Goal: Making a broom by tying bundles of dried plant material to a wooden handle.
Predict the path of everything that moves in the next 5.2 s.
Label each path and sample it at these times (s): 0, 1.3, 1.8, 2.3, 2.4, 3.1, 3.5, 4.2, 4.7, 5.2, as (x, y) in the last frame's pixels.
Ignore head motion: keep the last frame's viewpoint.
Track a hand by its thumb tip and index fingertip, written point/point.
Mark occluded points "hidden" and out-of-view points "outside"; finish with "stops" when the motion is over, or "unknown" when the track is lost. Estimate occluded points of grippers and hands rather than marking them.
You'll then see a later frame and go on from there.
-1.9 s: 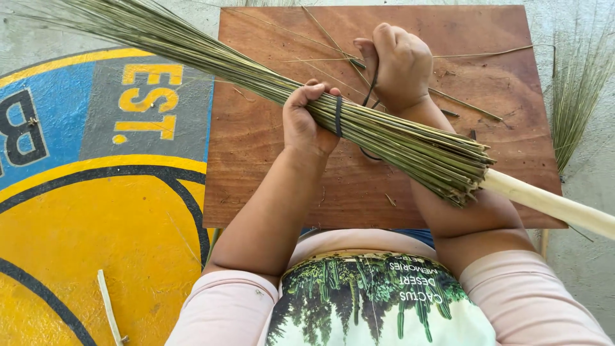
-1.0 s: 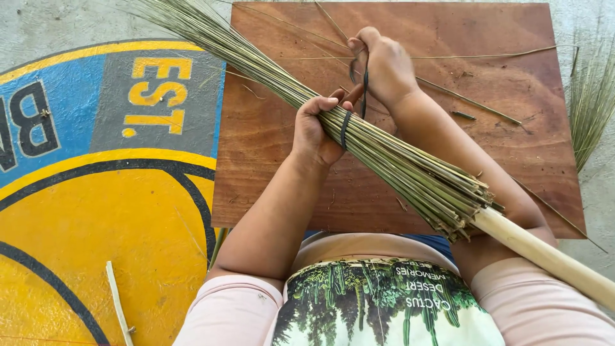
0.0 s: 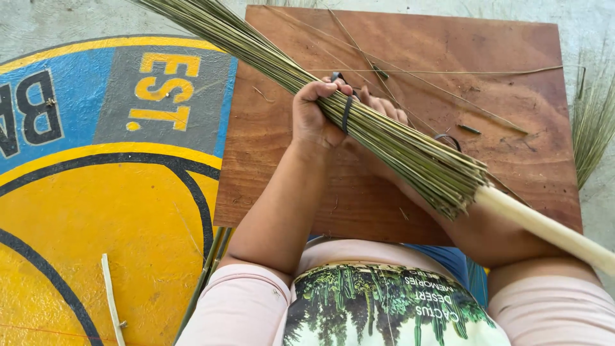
green reed broom with pale wooden handle: (359, 121) (351, 111) (348, 111) (347, 107) (276, 83) (345, 101) (349, 104) (328, 86) (287, 70) (311, 78)
black rubber strip: (347, 108) (344, 120) (345, 113) (347, 97) (342, 105) (326, 128) (323, 116) (326, 125) (296, 110) (299, 105)
left hand: (333, 86)/(329, 84) (329, 84)/(331, 78) (330, 85)/(323, 84) (326, 81)/(322, 82) (300, 84)/(311, 77) (301, 80)/(300, 82) (302, 80)/(304, 82) (273, 68)/(273, 71) (246, 61)/(244, 63) (253, 68)/(255, 73)
right hand: (346, 133)/(362, 93) (330, 22)/(332, 50) unknown

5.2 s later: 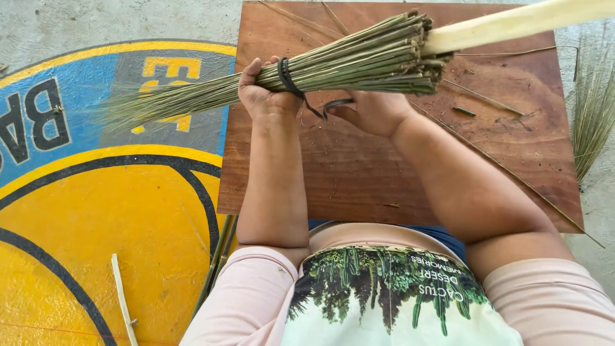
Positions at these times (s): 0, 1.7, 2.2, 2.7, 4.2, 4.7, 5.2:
green reed broom with pale wooden handle: (312, 70) (376, 33) (368, 102) (380, 126) (341, 96) (349, 96) (317, 83)
black rubber strip: (302, 96) (354, 54) (364, 68) (375, 81) (338, 91) (327, 77) (306, 51)
left hand: (256, 61)/(258, 66) (310, 14)/(311, 17) (320, 61)/(318, 66) (341, 80)/(341, 83) (309, 68)/(308, 68) (322, 65)/(321, 66) (310, 61)/(316, 57)
right hand: (333, 112)/(333, 77) (405, 22)/(401, 26) unknown

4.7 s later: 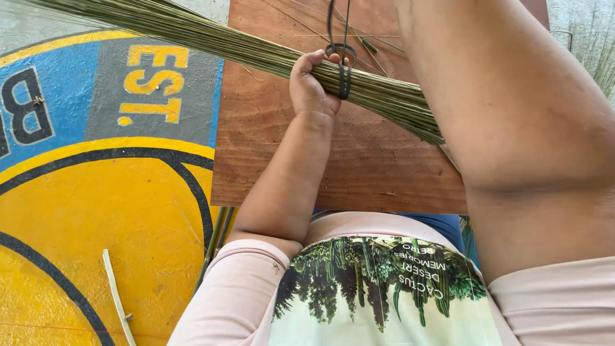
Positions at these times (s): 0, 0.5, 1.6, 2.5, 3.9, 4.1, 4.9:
green reed broom with pale wooden handle: (348, 85) (314, 71) (337, 78) (346, 86) (372, 67) (372, 66) (358, 74)
black rubber strip: (324, 65) (301, 36) (331, 84) (343, 94) (377, 75) (391, 65) (378, 86)
left hand: (319, 52)/(319, 53) (307, 48)/(313, 43) (300, 56)/(301, 57) (313, 57)/(312, 57) (340, 71)/(328, 47) (357, 77)/(342, 50) (335, 81)/(335, 74)

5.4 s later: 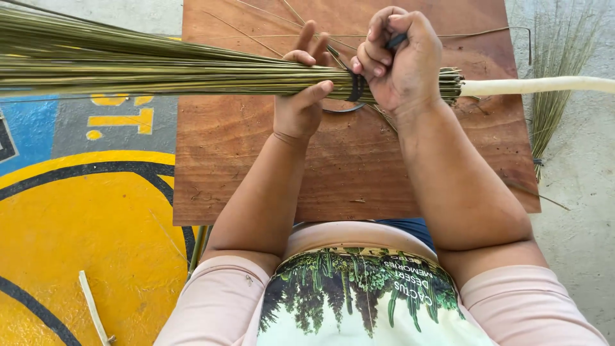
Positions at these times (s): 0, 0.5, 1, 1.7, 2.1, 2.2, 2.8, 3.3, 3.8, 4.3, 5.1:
green reed broom with pale wooden handle: (338, 83) (325, 76) (333, 67) (344, 67) (338, 70) (331, 71) (326, 71) (328, 82) (315, 85) (331, 77) (330, 77)
black rubber strip: (356, 85) (333, 78) (347, 69) (366, 62) (381, 66) (365, 68) (337, 72) (340, 82) (339, 85) (343, 78) (346, 79)
left hand: (333, 85)/(313, 64) (303, 60)/(292, 56) (309, 73)/(308, 50) (323, 95)/(310, 36) (332, 69)/(318, 55) (322, 66)/(311, 59) (301, 71)/(299, 70) (316, 77)/(303, 67) (287, 63)/(275, 65) (323, 72)/(312, 60) (310, 64)/(287, 58)
right hand: (395, 19)/(377, 36) (359, 95)/(342, 110) (400, 51)/(370, 83) (427, 23)/(402, 53) (405, 31)/(371, 58) (374, 66)/(345, 89) (380, 52)/(350, 92) (390, 26)/(368, 60) (315, 128)/(313, 128) (401, 6)/(369, 47) (319, 140)/(328, 131)

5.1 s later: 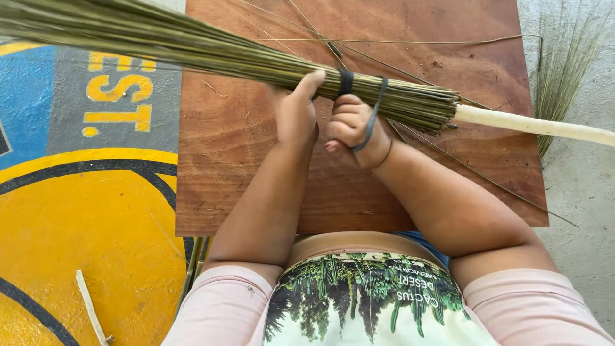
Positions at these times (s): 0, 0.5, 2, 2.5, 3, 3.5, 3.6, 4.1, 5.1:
green reed broom with pale wooden handle: (334, 84) (337, 93) (357, 93) (342, 90) (331, 81) (342, 91) (343, 90) (337, 83) (349, 87)
black rubber strip: (352, 86) (351, 94) (381, 80) (380, 98) (371, 101) (367, 95) (374, 90) (387, 98) (380, 82)
left hand: (316, 70)/(292, 63) (325, 85)/(309, 66) (337, 104)/(320, 65) (329, 86)/(313, 68) (300, 74)/(293, 61) (325, 93)/(321, 66) (327, 83)/(321, 67) (320, 65)/(318, 66) (320, 74)/(316, 63)
right hand: (323, 148)/(332, 138) (430, 38)/(398, 91) (461, 1)/(421, 17) (382, 79)/(331, 67) (327, 113)/(311, 94) (369, 79)/(337, 83) (363, 75)/(334, 68) (345, 86)/(338, 58) (390, 43)/(358, 71)

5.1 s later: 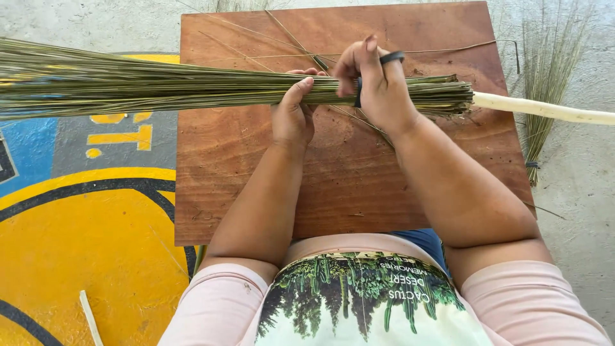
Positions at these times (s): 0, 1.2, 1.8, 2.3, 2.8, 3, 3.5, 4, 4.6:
green reed broom with pale wooden handle: (336, 91) (336, 92) (324, 95) (340, 87) (319, 91) (306, 96) (328, 87) (325, 91) (319, 96)
black rubber strip: (363, 85) (355, 96) (340, 100) (409, 87) (385, 95) (334, 118) (357, 88) (344, 91) (340, 112)
left hand: (307, 81)/(303, 71) (307, 85)/(291, 70) (290, 69)/(280, 72) (311, 92)/(302, 63) (302, 77)/(298, 69) (280, 72)/(276, 74) (307, 86)/(292, 64) (298, 83)/(292, 72) (289, 74)/(288, 77)
right hand: (369, 48)/(343, 76) (409, 19)/(380, 72) (336, 139)/(339, 147) (400, 88)/(384, 117) (376, 86)/(361, 115) (330, 122)/(332, 133) (358, 62)/(351, 84) (399, 22)/(380, 71) (304, 132)/(313, 132)

